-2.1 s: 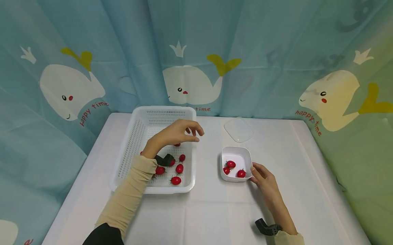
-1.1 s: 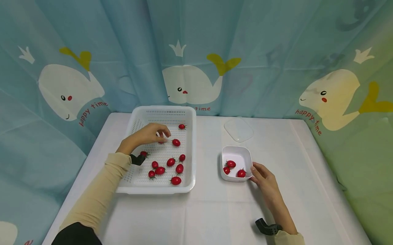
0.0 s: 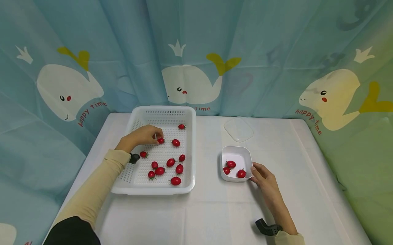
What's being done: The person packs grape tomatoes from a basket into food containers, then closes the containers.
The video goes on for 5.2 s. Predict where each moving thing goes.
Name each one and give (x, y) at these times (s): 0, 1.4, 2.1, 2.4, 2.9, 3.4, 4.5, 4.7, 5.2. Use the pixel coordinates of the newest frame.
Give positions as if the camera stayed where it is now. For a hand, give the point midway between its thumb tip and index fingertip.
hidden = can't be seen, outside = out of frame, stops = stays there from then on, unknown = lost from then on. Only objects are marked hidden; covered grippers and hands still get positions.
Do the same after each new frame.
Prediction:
red grape tomato: (161, 141) (175, 136) (189, 135) (197, 139) (211, 145) (220, 146) (237, 164) (238, 166) (236, 168)
left hand: (159, 143) (174, 138) (189, 138) (197, 142) (210, 147) (220, 148) (235, 164) (235, 166) (235, 169)

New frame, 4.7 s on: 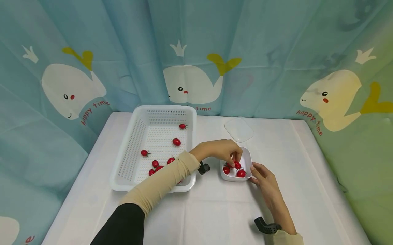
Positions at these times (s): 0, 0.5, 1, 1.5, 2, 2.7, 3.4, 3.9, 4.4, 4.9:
red grape tomato: (238, 165) (236, 168) (233, 167) (234, 173) stops
left hand: (235, 166) (235, 168) (232, 167) (233, 163) (231, 155) (206, 128) (185, 116) (185, 122) (185, 125) (185, 128)

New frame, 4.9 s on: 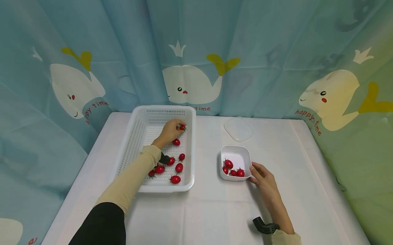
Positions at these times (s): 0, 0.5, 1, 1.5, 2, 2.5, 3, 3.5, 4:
red grape tomato: (182, 127) (182, 127) (183, 124) (189, 120) (198, 127) (217, 139) (233, 147) (239, 158) (238, 165)
left hand: (184, 128) (183, 129) (184, 125) (190, 121) (201, 130) (221, 142) (237, 148) (241, 158) (240, 166)

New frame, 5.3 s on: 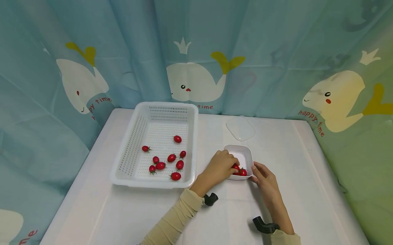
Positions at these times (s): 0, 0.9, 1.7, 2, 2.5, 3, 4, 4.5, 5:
red grape tomato: (171, 158) (171, 158) (171, 158) (171, 158) (171, 158) (171, 158) (172, 158) (173, 155) (181, 150)
left hand: (238, 169) (237, 167) (207, 162) (195, 158) (176, 155) (171, 157) (172, 162) (174, 158) (182, 152)

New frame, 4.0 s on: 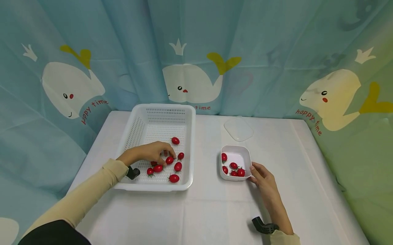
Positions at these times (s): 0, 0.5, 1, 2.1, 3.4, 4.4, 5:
red grape tomato: (170, 160) (171, 157) (179, 151) (209, 143) (235, 162) (234, 168) (233, 168)
left hand: (170, 163) (172, 160) (180, 154) (211, 145) (236, 165) (235, 172) (236, 170)

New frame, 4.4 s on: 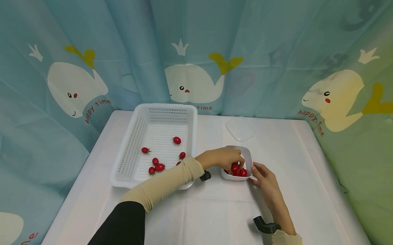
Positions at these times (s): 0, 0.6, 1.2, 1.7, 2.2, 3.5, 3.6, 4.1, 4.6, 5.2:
left hand: (236, 172) (237, 170) (240, 163) (226, 147) (203, 135) (179, 138) (178, 139) (176, 141) (177, 140) (178, 138)

